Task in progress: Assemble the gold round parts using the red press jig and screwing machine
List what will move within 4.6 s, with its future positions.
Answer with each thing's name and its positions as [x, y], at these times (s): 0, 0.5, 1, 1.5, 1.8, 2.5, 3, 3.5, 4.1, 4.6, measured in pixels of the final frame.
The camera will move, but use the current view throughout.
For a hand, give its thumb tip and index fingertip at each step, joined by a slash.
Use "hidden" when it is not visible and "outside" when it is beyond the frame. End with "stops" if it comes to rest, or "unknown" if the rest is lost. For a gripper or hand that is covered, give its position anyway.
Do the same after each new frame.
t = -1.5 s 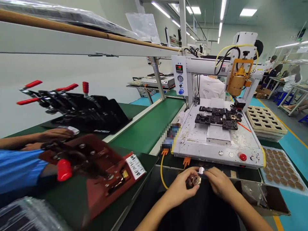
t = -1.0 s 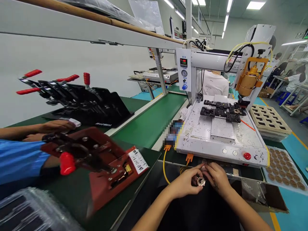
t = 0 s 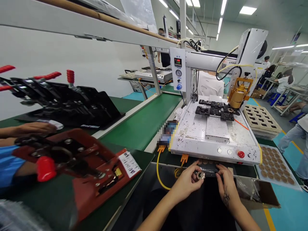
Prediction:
gold round ring part: [201, 175] [195, 181] [198, 185] [198, 186] [199, 187] [200, 188] [197, 182] [192, 184] [180, 191] [166, 173]
small brown disc: hidden [212, 175] [212, 182] [208, 184] [201, 188] [201, 189] [198, 181] [192, 184] [180, 191] [166, 173]
red-handled press jig lever: [46, 169] [46, 169] [46, 169] [46, 169] [46, 169] [46, 169] [46, 169] [46, 169] [46, 169] [32, 168]
left hand: [202, 182]/[202, 175] [199, 186]/[197, 174] [195, 182]/[200, 175] [194, 186]/[200, 175] [198, 187]/[202, 175] [200, 190]/[204, 177] [196, 187]/[194, 172] [193, 187]/[193, 188] [165, 193]/[165, 179] [37, 145]/[8, 184]
right hand: [218, 175]/[217, 176] [212, 173]/[210, 171] [212, 178]/[215, 184] [210, 178]/[213, 186] [204, 184]/[207, 191] [202, 185]/[207, 191] [200, 184]/[200, 187] [194, 186]/[194, 174] [187, 193]/[175, 185] [166, 179]/[161, 168]

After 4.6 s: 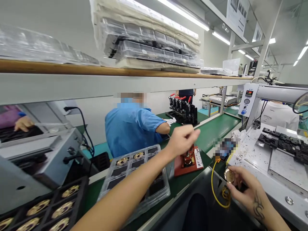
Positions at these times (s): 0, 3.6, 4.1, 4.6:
gold round ring part: hidden [188, 163] [279, 185] outside
left hand: [199, 128]/[189, 138] [185, 161]/[184, 164] [286, 189]/[282, 193] outside
right hand: [229, 182]/[227, 169] [239, 193]/[239, 206] [272, 193]/[267, 176] outside

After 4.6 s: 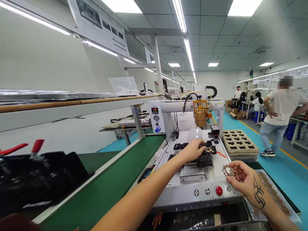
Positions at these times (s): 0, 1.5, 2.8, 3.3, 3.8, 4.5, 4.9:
gold round ring part: [208, 150] [180, 161] [156, 201] [166, 205] outside outside outside
gold round ring part: [228, 171] [208, 149] [204, 150] [202, 151] [190, 150] stops
small brown disc: hidden hidden hidden hidden hidden [212, 226] [213, 218]
left hand: [206, 148]/[206, 147] [182, 168]/[185, 163] [155, 213]/[165, 198] [166, 216]/[174, 199] outside outside outside
right hand: [226, 177]/[227, 168] [208, 151]/[209, 148] [207, 149]/[208, 151] [212, 146]/[211, 147] [232, 191]/[240, 188] [217, 222]/[212, 219] outside/[210, 226]

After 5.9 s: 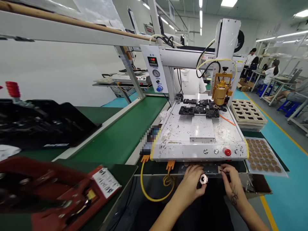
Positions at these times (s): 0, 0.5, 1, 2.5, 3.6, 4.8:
gold round ring part: [204, 179] [195, 185] [187, 193] [188, 197] [167, 201] [113, 191]
small brown disc: [213, 174] [212, 178] [202, 187] [189, 198] [167, 201] [113, 191]
left hand: [201, 184]/[206, 177] [202, 195]/[197, 180] [183, 193]/[191, 182] [185, 200]/[192, 183] [169, 202]/[171, 203] outside
right hand: [223, 172]/[222, 172] [213, 176]/[211, 172] [203, 182]/[205, 185] [192, 192]/[196, 199] [172, 211]/[162, 196] [109, 201]/[108, 188]

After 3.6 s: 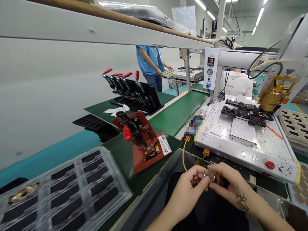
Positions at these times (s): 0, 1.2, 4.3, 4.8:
gold round ring part: [209, 175] [174, 150] hidden hidden
gold round ring part: hidden hidden [95, 166] [218, 161]
small brown disc: [209, 175] [174, 150] hidden hidden
left hand: [212, 176]/[210, 179] [120, 146]/[116, 150] [78, 172]/[82, 173] [215, 167]/[218, 166]
right hand: [210, 185]/[206, 169] [172, 155]/[172, 147] unknown

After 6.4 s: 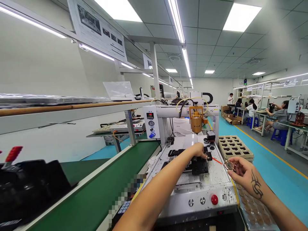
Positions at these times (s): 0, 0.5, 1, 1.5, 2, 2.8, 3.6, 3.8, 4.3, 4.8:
gold round ring part: hidden [202, 145] [172, 167] outside outside outside outside outside outside outside
gold round ring part: [229, 166] [209, 155] [201, 155] [188, 157] [188, 157] [188, 157] [188, 157] hidden hidden hidden
left hand: [207, 154]/[204, 152] [206, 149]/[205, 146] [176, 174]/[178, 167] outside outside outside outside outside outside outside
right hand: [228, 169]/[227, 162] [209, 159]/[210, 155] [203, 157]/[203, 157] [221, 175]/[222, 173] outside outside outside/[210, 228] outside outside outside

